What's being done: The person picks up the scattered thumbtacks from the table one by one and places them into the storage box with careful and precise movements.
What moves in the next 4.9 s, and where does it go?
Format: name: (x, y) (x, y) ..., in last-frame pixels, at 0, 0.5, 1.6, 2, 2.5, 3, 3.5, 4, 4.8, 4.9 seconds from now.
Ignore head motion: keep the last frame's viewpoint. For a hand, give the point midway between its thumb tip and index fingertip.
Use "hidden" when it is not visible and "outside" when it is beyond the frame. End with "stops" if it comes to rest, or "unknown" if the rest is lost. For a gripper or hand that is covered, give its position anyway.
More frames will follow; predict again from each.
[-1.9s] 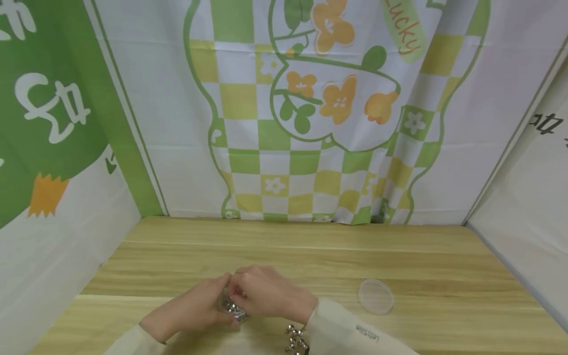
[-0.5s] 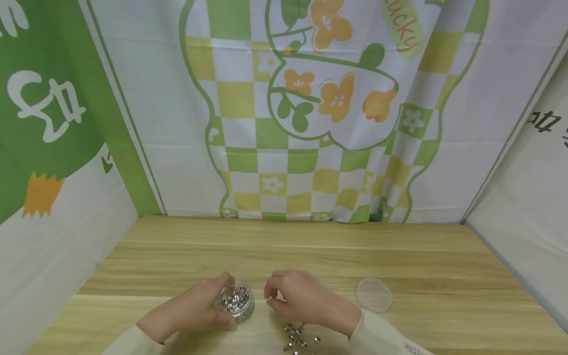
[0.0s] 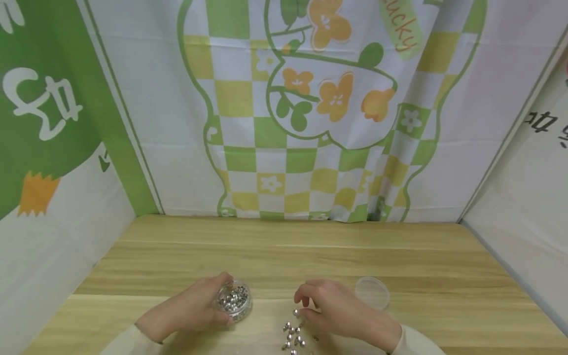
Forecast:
silver thumbtack: (316, 337) (316, 337) (313, 335) (295, 318) (250, 299) (230, 295) hidden hidden hidden hidden

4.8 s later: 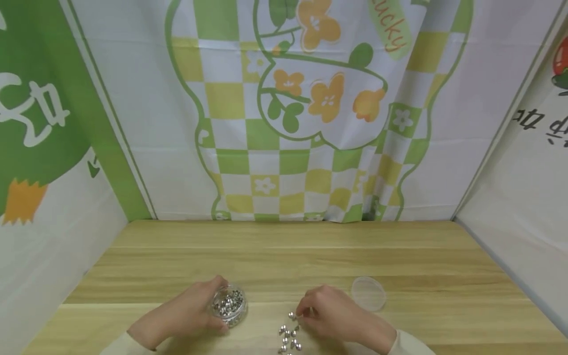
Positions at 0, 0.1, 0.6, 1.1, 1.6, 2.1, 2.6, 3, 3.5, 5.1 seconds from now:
silver thumbtack: (297, 325) (297, 325) (299, 324) (292, 317) (253, 303) (226, 299) hidden hidden hidden hidden
silver thumbtack: (291, 316) (291, 316) (291, 316) hidden hidden hidden hidden hidden (290, 316) (230, 306)
left hand: (224, 304) (223, 305) (223, 305) (223, 305) (223, 307) (224, 314) (225, 314) (225, 313) (227, 312) (230, 316)
right hand: (292, 314) (291, 317) (292, 321) (284, 312) (247, 302) (222, 298) (227, 298) (257, 298) (284, 310) (224, 304)

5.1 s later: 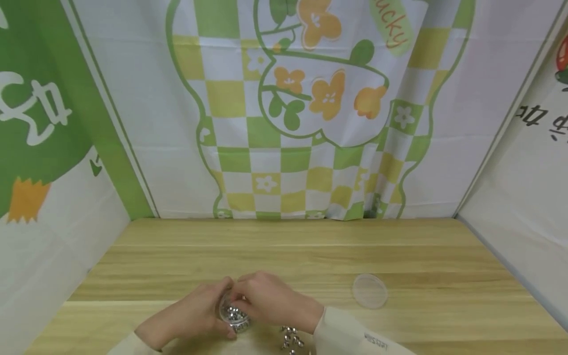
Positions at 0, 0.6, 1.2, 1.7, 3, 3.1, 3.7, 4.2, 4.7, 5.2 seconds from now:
right hand: (226, 301) (227, 302) (267, 301) unknown

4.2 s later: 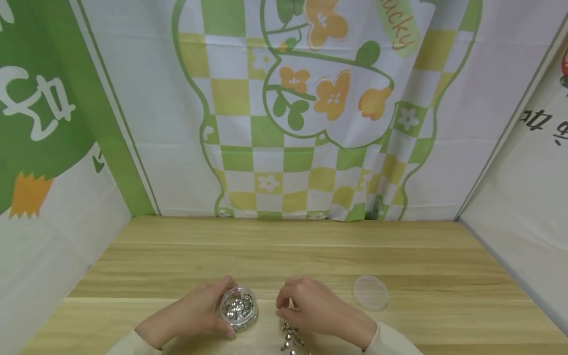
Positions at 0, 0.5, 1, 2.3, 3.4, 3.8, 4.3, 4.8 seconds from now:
silver thumbtack: hidden (297, 330) (297, 329) (286, 316) (230, 292) hidden hidden hidden

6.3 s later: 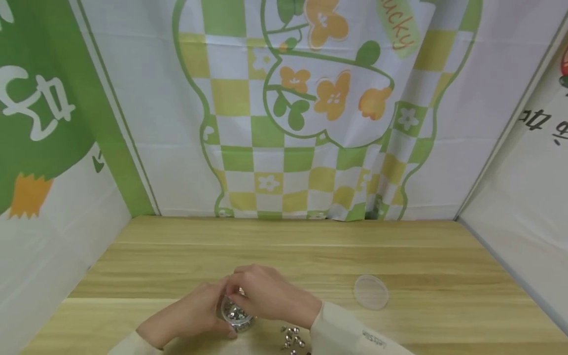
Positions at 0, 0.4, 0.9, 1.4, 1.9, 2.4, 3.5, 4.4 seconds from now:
silver thumbtack: hidden hidden hidden (294, 330) (296, 330) (271, 306) hidden hidden
right hand: (226, 293) (226, 294) (259, 306) (289, 323) (290, 324) (262, 300) (237, 297) outside

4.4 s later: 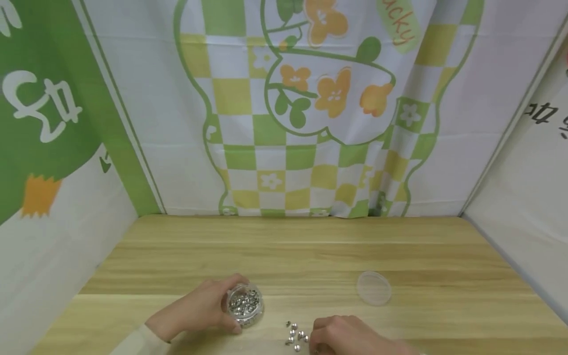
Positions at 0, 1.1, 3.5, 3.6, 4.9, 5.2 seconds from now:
silver thumbtack: (312, 350) (253, 297) hidden hidden hidden hidden
right hand: (309, 352) (248, 296) (246, 296) (240, 296) unknown

